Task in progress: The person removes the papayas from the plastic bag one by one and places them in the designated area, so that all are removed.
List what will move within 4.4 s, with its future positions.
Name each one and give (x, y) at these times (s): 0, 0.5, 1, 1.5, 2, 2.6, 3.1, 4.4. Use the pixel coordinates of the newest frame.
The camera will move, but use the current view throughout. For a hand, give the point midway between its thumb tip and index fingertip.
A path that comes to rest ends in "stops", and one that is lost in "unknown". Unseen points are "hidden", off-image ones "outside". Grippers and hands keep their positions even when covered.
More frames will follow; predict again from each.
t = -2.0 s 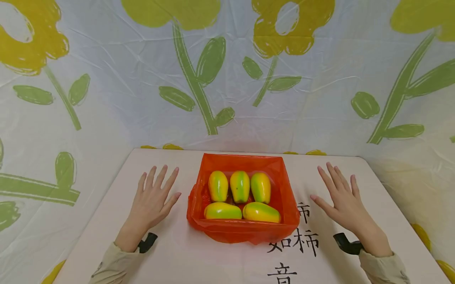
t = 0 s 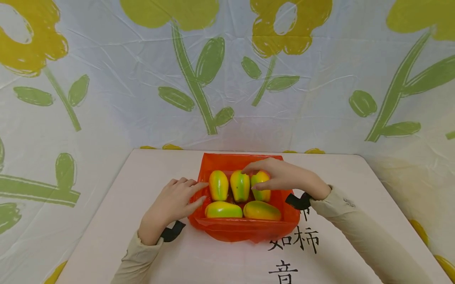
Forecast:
yellow-green papaya: (262, 211) (262, 211) (262, 211) (261, 212) (261, 212) (259, 210) (258, 198) (278, 186)
right hand: (248, 183) (246, 204) (249, 216) (251, 216) (252, 217) (252, 210) (255, 199) (290, 183)

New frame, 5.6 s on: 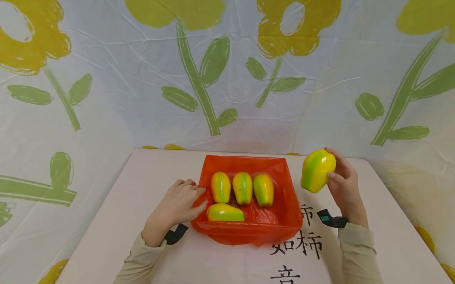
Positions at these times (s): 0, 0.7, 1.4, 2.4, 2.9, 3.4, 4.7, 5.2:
yellow-green papaya: (318, 170) (312, 174) (309, 179) (301, 178) (303, 178) (307, 178) hidden (309, 177)
right hand: (327, 160) (320, 165) (317, 168) (307, 171) (307, 172) (312, 172) unknown

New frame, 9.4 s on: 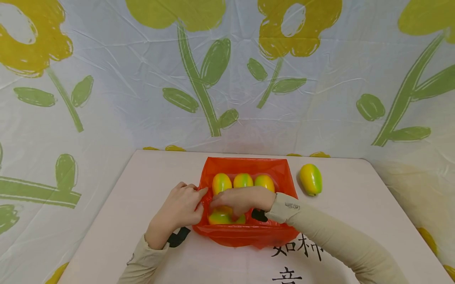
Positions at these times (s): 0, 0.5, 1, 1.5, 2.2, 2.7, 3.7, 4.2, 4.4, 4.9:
yellow-green papaya: (227, 216) (227, 216) (225, 217) (225, 218) (226, 218) (226, 218) (227, 217) (230, 213) (231, 207) (241, 196)
right hand: (221, 220) (223, 220) (222, 222) (221, 223) (222, 220) (221, 221) (222, 222) (228, 213) (230, 209) (242, 197)

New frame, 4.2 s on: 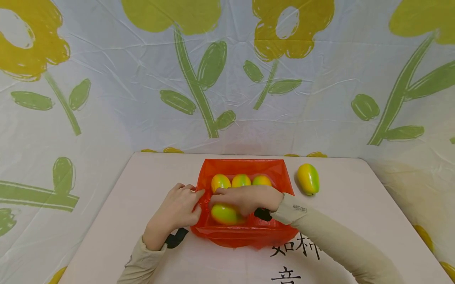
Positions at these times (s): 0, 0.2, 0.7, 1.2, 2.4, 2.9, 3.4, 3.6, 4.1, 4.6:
yellow-green papaya: (227, 213) (229, 207) (239, 195) (262, 186) (322, 170) (334, 165) (338, 167) (338, 169) (333, 176) (329, 178)
right hand: (226, 213) (228, 210) (240, 197) (266, 189) (328, 172) (338, 164) (343, 164) (344, 166) (339, 172) (335, 175)

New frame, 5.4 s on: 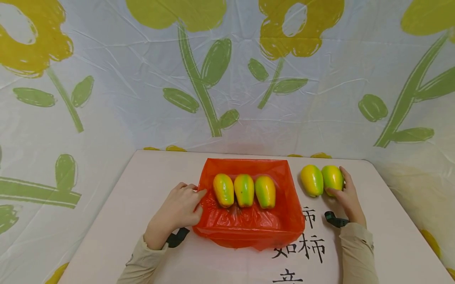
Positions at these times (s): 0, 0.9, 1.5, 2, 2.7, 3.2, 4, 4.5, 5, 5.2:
right hand: (337, 179) (337, 179) (342, 176) (349, 168) (344, 159) (329, 156) (289, 166) (266, 171) (260, 180) (260, 184)

